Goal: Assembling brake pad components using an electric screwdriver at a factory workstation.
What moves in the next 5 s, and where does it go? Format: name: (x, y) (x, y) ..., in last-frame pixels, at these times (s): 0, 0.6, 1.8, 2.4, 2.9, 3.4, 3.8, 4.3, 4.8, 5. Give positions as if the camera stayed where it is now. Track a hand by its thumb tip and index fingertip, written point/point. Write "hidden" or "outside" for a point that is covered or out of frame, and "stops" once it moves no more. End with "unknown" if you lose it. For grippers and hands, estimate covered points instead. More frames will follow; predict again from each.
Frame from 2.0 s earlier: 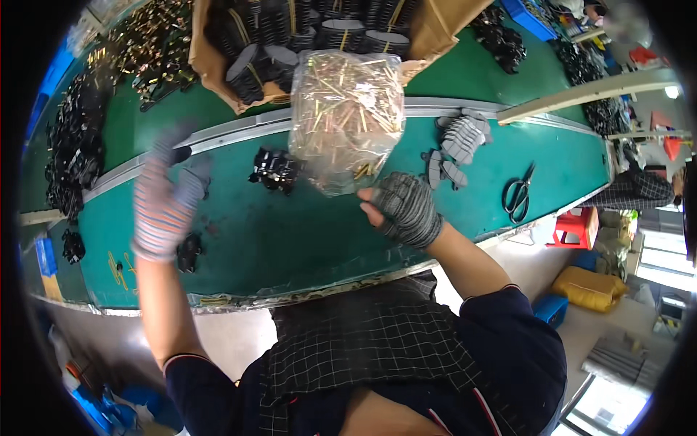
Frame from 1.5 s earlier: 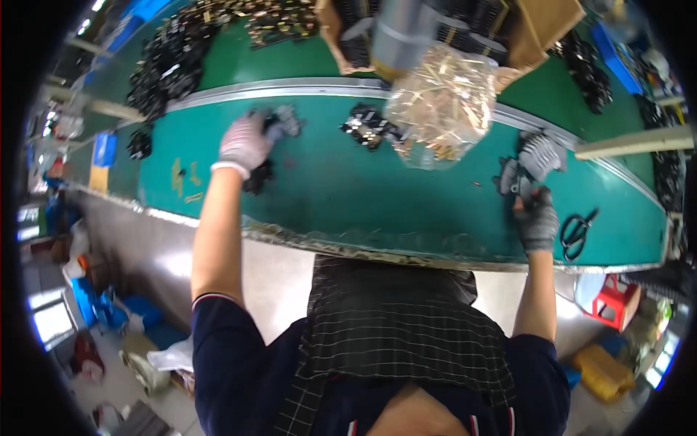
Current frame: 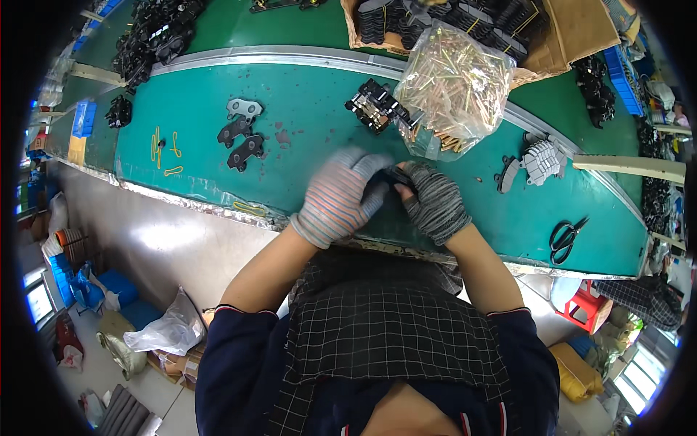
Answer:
black brake caliper: (377, 107) (377, 107) (374, 111) (390, 138) (374, 197) (379, 190) (374, 173) (363, 185) (395, 196) (411, 183)
grey brake pad: (381, 174) (388, 174) (366, 124) hidden hidden hidden hidden hidden hidden hidden
grey brake pad: (401, 178) (397, 178) (368, 126) hidden hidden hidden hidden hidden hidden hidden
brass pin bolt: hidden hidden hidden hidden hidden (443, 130) (423, 143) (420, 153) (418, 166) (416, 172)
left hand: (387, 189)/(390, 165) (368, 179)/(373, 156) (344, 130)/(348, 107) (374, 137)/(380, 112) (367, 184)/(379, 170) (353, 158)/(378, 151) (340, 138)/(379, 145) (358, 159)/(385, 152) (370, 149)/(408, 161) (384, 137)/(426, 148)
right hand: (398, 185)/(400, 163) (406, 189)/(412, 169) (383, 142)/(395, 125) (409, 152)/(412, 143) (444, 143)/(447, 133) (445, 143)/(449, 133) (435, 152)/(435, 146) (392, 197)/(394, 189) (443, 211)/(432, 187) (439, 211)/(432, 187)

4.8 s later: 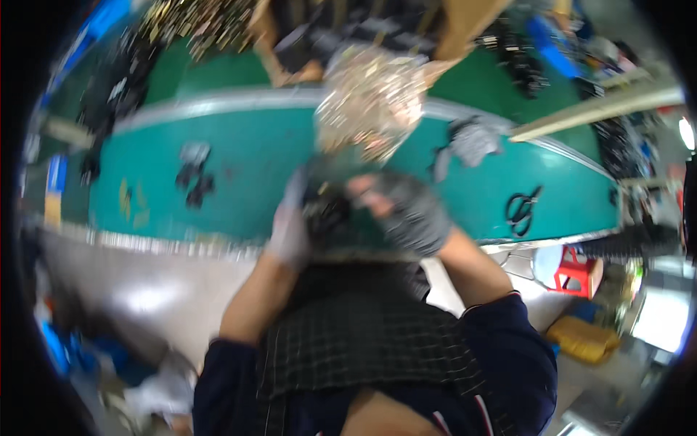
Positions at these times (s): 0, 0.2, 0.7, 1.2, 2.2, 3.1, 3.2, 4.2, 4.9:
silver power screwdriver: (344, 26) (344, 26) (344, 26) (344, 26) (345, 21) (409, 120) (404, 123) (446, 167) (425, 163)
black brake caliper: (325, 209) (334, 193) (304, 199) (310, 179) (295, 197) (310, 215) (309, 215) (314, 213) (316, 207)
brass pin bolt: (338, 179) (337, 183) (301, 186) (311, 173) (292, 186) (309, 202) (308, 203) hidden hidden
brass pin bolt: hidden hidden (359, 196) (329, 196) (309, 214) (323, 236) (321, 235) (326, 231) hidden
left hand: (294, 173)/(333, 178) (299, 159)/(344, 162) (270, 172)/(308, 180) (280, 152)/(313, 155) (257, 175)/(296, 170) (272, 183)/(320, 185) (273, 181)/(320, 185) (275, 178)/(319, 180) (271, 175)/(315, 165)
right hand: (363, 209)/(347, 191) (361, 211)/(348, 190) (363, 195)/(369, 183) (347, 203)/(348, 193) (270, 69)/(272, 24) (391, 140)/(314, 75) (383, 149)/(306, 84) (422, 242)/(329, 105) (391, 224)/(323, 132)

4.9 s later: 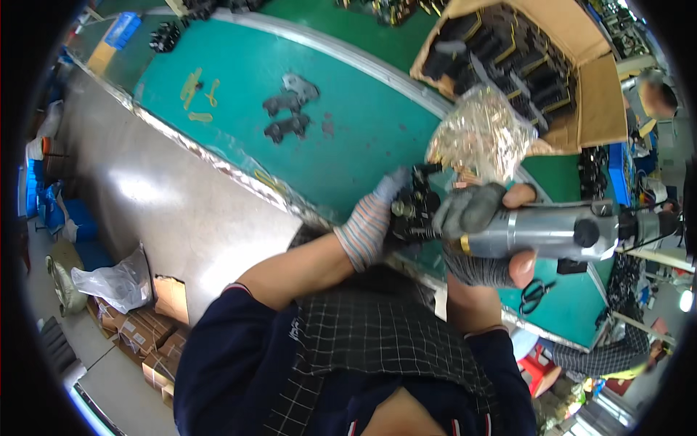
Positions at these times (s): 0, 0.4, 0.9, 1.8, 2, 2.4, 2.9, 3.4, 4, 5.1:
silver power screwdriver: (534, 232) (581, 143) (540, 118) (472, 88) (472, 88) (472, 88) (473, 6) (332, 64) stops
black brake caliper: (414, 209) (323, 68) hidden hidden hidden hidden hidden hidden hidden hidden
black brake caliper: hidden hidden hidden hidden hidden hidden hidden hidden (552, 177) (456, 210)
brake pad with shiny backing: (301, 86) hidden hidden (296, 87) (347, 105) (449, 212) (466, 219) (493, 241) (493, 241) (425, 251)
grey brake pad: (506, 224) (506, 224) (506, 224) (481, 220) (482, 223) (454, 221) (468, 222) (494, 242) (494, 242) (434, 256)
left hand: (397, 158)/(427, 170) (306, 39)/(328, 49) (426, 98)/(429, 85) (287, 94)/(293, 74) (332, 121)/(335, 109) (436, 227)/(445, 216) (449, 60)/(454, 31) (438, 227)/(453, 212) (438, 230)/(453, 215) (425, 252)/(432, 230)
right hand: (536, 277)/(514, 176) (589, 171)/(573, 141) (464, 215)/(467, 208) (480, 239)/(495, 227) (476, 236)/(492, 222) (443, 235)/(451, 218) (460, 231)/(468, 219) (547, 187)/(555, 179) (556, 191)/(561, 175) (437, 260)/(448, 246)

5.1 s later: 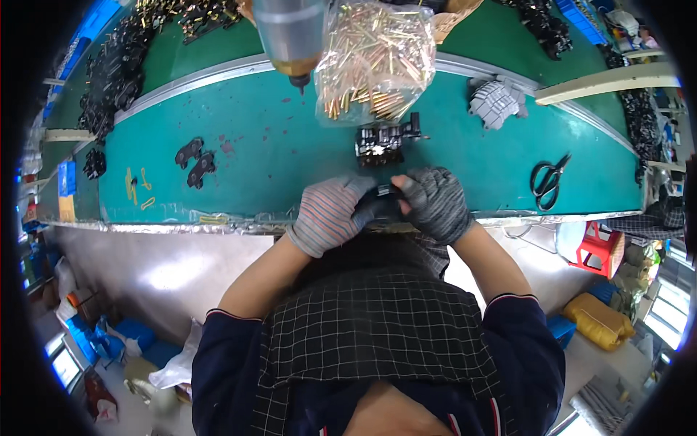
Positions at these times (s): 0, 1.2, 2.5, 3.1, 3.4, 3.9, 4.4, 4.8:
silver power screwdriver: (290, 27) (290, 27) (290, 27) (290, 27) (290, 27) (290, 27) outside (320, 31)
black brake caliper: (383, 142) (384, 143) (313, 163) (340, 174) (337, 176) (325, 152) (297, 151) (301, 157)
brake pad with shiny backing: (381, 199) (378, 161) hidden hidden hidden hidden hidden hidden
grey brake pad: (384, 203) (378, 162) hidden hidden hidden hidden hidden hidden
brass pin bolt: hidden hidden hidden (343, 160) (339, 162) (332, 135) (297, 139) (300, 142)
brass pin bolt: hidden hidden hidden (368, 158) (357, 162) (324, 172) (305, 173) (307, 181)
left hand: (375, 203)/(369, 177) (351, 171)/(356, 148) (274, 135)/(321, 135) (303, 137)/(344, 137) (303, 139)/(347, 139) (289, 122)/(338, 121) (266, 125)/(304, 120) (258, 128)/(307, 121)
right hand: (405, 200)/(404, 181) (398, 173)/(403, 153) (379, 113)/(374, 102) (352, 165)/(348, 149) (358, 171)/(352, 157) (329, 190)/(320, 167) outside (272, 33)/outside

